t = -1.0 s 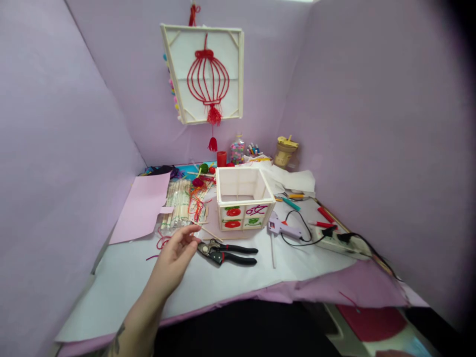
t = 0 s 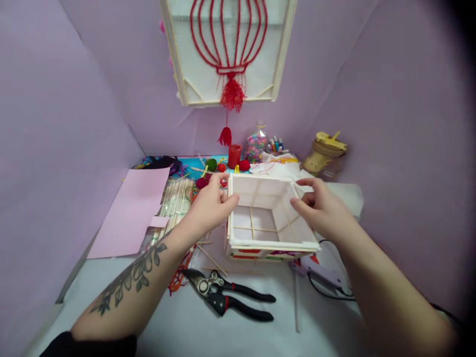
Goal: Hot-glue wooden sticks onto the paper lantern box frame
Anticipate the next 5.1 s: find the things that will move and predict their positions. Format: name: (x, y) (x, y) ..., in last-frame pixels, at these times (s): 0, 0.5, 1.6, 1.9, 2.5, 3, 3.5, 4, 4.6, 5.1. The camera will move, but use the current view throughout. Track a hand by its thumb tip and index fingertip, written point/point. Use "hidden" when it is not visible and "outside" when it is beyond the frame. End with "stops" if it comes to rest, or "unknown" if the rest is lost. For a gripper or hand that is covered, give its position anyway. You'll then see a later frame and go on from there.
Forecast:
white paper lantern box frame: (266, 218) (263, 219) (263, 218) (263, 218) (263, 218) (263, 218) (264, 218) (267, 222) (263, 225) (257, 228)
long wooden stick: hidden hidden hidden hidden (250, 276) (217, 295) (384, 146) (263, 174) (248, 200) (257, 198)
left hand: (236, 197)/(230, 181) (231, 198)/(223, 186) (203, 257)/(209, 256) (200, 251)/(203, 254) (186, 243)/(196, 243) (233, 314)/(233, 332) (231, 240)/(246, 240) (216, 215)/(229, 213) (219, 210)/(229, 209) (222, 211)/(230, 211)
right hand: (291, 199)/(295, 186) (288, 193)/(290, 187) (270, 312)/(271, 315) (260, 276)/(260, 277) (279, 298)/(280, 300) (239, 341)/(245, 350) (321, 190)/(331, 191) (258, 179)/(257, 180) (249, 204)/(252, 208) (256, 200)/(259, 204)

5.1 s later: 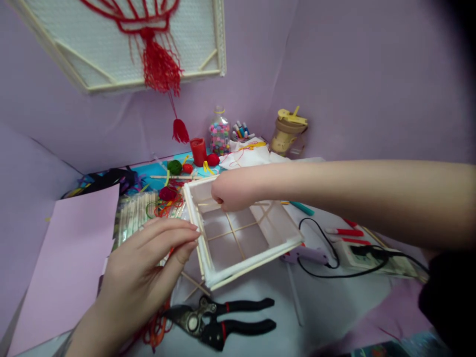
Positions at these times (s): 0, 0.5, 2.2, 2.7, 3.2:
long wooden stick: (231, 203) (228, 207) (219, 204) (217, 199) (217, 200)
left hand: (187, 242)/(197, 240) (188, 246)/(200, 246) (196, 252)/(208, 246) (197, 256)/(210, 250) (202, 263)/(216, 254)
right hand: (231, 204)/(234, 212) (228, 208)/(232, 214) (219, 212)/(216, 203) (227, 214)/(226, 205) (226, 214)/(226, 205)

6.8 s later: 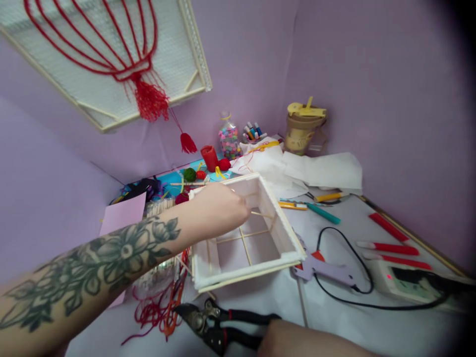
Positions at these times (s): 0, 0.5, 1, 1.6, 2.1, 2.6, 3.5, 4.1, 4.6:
long wooden stick: (253, 211) (254, 209) (134, 235) outside outside (183, 311) hidden hidden hidden
short wooden stick: hidden hidden hidden hidden hidden hidden (173, 277) outside outside
left hand: (229, 208)/(230, 214) (234, 207)/(234, 216) (145, 244)/(157, 246) outside outside (184, 293)/(186, 287) (173, 289)/(178, 282) outside outside

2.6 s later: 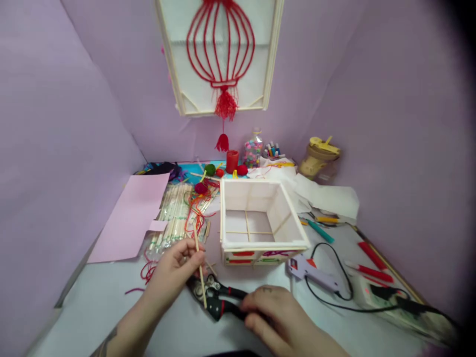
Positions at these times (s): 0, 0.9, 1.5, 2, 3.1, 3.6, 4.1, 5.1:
short wooden stick: hidden (189, 244) (221, 302) (214, 313) (200, 216) (243, 187) (233, 208) (228, 205)
left hand: (207, 252)/(202, 253) (189, 252)/(191, 250) (210, 312)/(205, 318) (193, 325)/(196, 333) (205, 221)/(202, 231) (201, 213)/(203, 209) (221, 244)/(232, 236) (226, 253)/(239, 245)
right hand: (246, 318)/(240, 317) (244, 307)/(243, 315) (249, 354)/(237, 328) (250, 338)/(239, 319) (258, 325)/(246, 314) (230, 186)/(238, 195) (224, 206)/(229, 205) (229, 208)/(222, 205)

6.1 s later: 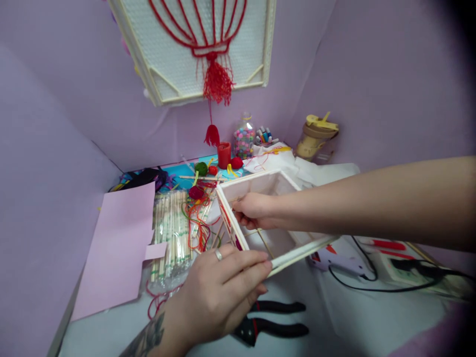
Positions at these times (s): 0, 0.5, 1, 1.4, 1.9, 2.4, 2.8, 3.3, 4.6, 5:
white paper lantern box frame: (271, 221) (272, 222) (282, 224) stops
short wooden stick: (233, 207) (234, 206) (234, 206) hidden hidden hidden (274, 211) (363, 295) (377, 307) (372, 305)
lilac hot glue gun: (338, 260) (338, 260) (338, 260) (320, 256) (317, 253) (316, 252) (355, 237) outside outside outside
left hand: (261, 283)/(274, 268) (238, 286)/(246, 267) (216, 244)/(210, 251) (246, 196)/(241, 203) (246, 200)/(239, 201) (263, 201)/(252, 189) (313, 210)/(298, 231) (410, 304)/(378, 303) (421, 321)/(403, 337) (418, 320)/(398, 330)
right hand: (232, 209)/(233, 215) (244, 200)/(240, 207) unknown

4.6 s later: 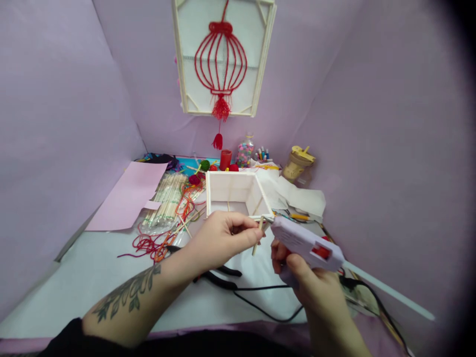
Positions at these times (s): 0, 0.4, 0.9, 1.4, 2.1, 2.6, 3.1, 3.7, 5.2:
short wooden stick: (257, 237) (256, 237) (254, 234) (243, 207) stops
lilac hot glue gun: (306, 245) (307, 245) (308, 242) (289, 255) (282, 254) (279, 253) stops
left hand: (264, 233)/(259, 245) (263, 232)/(260, 244) (262, 228)/(257, 238) (248, 205)/(246, 211) (248, 204)/(247, 211) (248, 204)/(249, 211) (250, 203)/(250, 209) (252, 208)/(252, 211) (251, 204)/(250, 209)
right hand: (288, 254)/(278, 259) (285, 253)/(277, 263) (284, 249)/(276, 256) (271, 261)/(271, 262) (271, 259)/(271, 263) (271, 256)/(271, 265) (270, 258)/(269, 266) (274, 258)/(270, 261) (271, 257)/(267, 257)

